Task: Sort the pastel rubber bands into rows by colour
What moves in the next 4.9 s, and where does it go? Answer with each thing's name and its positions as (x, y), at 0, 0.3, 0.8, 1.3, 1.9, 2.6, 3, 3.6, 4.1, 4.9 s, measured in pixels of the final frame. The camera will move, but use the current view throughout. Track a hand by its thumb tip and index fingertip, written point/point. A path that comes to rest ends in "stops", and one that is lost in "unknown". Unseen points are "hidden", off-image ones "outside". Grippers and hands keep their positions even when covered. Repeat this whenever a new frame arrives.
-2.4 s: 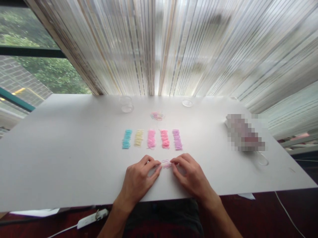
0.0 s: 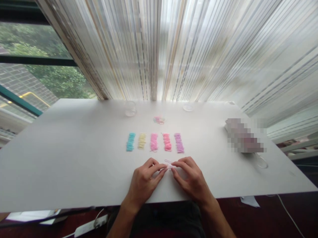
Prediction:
purple rubber band: hidden hidden hidden hidden (176, 164) (182, 141) hidden hidden hidden hidden
left hand: (165, 168)/(167, 166) (164, 168)/(167, 167) (166, 168)/(167, 163) (165, 167)/(167, 166) (171, 166)/(174, 164) (165, 167)/(167, 167) (163, 165)/(165, 164) (162, 164)/(166, 166) (162, 159)/(165, 160) (172, 167)/(174, 166)
right hand: (175, 168)/(172, 165) (176, 168)/(171, 168) (176, 166)/(172, 165) (176, 167)/(172, 166) (180, 166)/(177, 165) (185, 142)/(182, 142) (188, 154)/(183, 151) (178, 164)/(175, 166) (180, 163)/(176, 164) (180, 167)/(177, 169)

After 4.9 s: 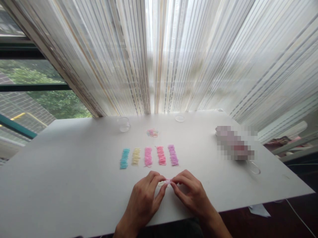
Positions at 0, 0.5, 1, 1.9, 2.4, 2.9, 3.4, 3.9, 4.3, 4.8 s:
pink rubber band: hidden hidden hidden (164, 180) (148, 168) (149, 167) hidden hidden hidden hidden
purple rubber band: hidden hidden hidden hidden hidden hidden (168, 179) (177, 166) (175, 166) hidden
left hand: (164, 183)/(167, 182) (164, 183)/(166, 184) (159, 180)/(162, 182) (161, 180)/(163, 182) (142, 169)/(145, 169) (152, 174)/(155, 175) (161, 179)/(165, 178) (157, 179)/(160, 177) (157, 178)/(161, 178) (157, 179)/(161, 175)
right hand: (173, 182)/(170, 184) (172, 184)/(168, 182) (174, 176)/(171, 171) (171, 181)/(169, 179) (172, 180)/(169, 182) (171, 180)/(168, 175) (172, 177)/(170, 180) (181, 167)/(179, 167) (181, 172)/(175, 171) (181, 175)/(174, 174)

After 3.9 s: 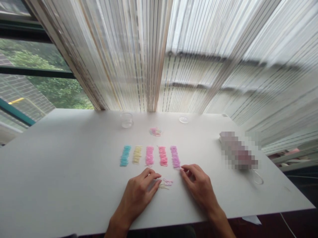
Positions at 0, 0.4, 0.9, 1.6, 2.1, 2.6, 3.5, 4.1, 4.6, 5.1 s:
pink rubber band: hidden hidden hidden hidden (164, 183) (160, 179) (150, 166) (150, 166) hidden hidden
left hand: (157, 180)/(161, 178) (158, 179)/(161, 179) (157, 180)/(161, 176) (162, 186)/(165, 182) (159, 185)/(161, 182) (155, 181)/(158, 180) (147, 167)/(147, 166) (148, 169)/(149, 167) (159, 185)/(160, 180) (159, 187)/(162, 185)
right hand: (182, 170)/(181, 170) (182, 175)/(177, 173) (183, 178)/(175, 176) (173, 185)/(169, 186) (169, 184)/(166, 185) (167, 180)/(163, 181) (169, 178)/(165, 179) (170, 177)/(166, 177) (173, 185)/(170, 185) (171, 183)/(169, 185)

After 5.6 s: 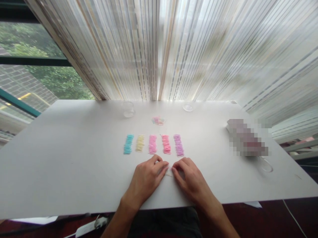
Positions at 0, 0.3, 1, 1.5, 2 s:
purple rubber band: (170, 166) (170, 166) (171, 168) (181, 156) (181, 154)
right hand: (175, 168)/(173, 171) (175, 169)/(173, 170) (177, 169)/(175, 172) (186, 161)/(183, 160) (181, 162)/(178, 163)

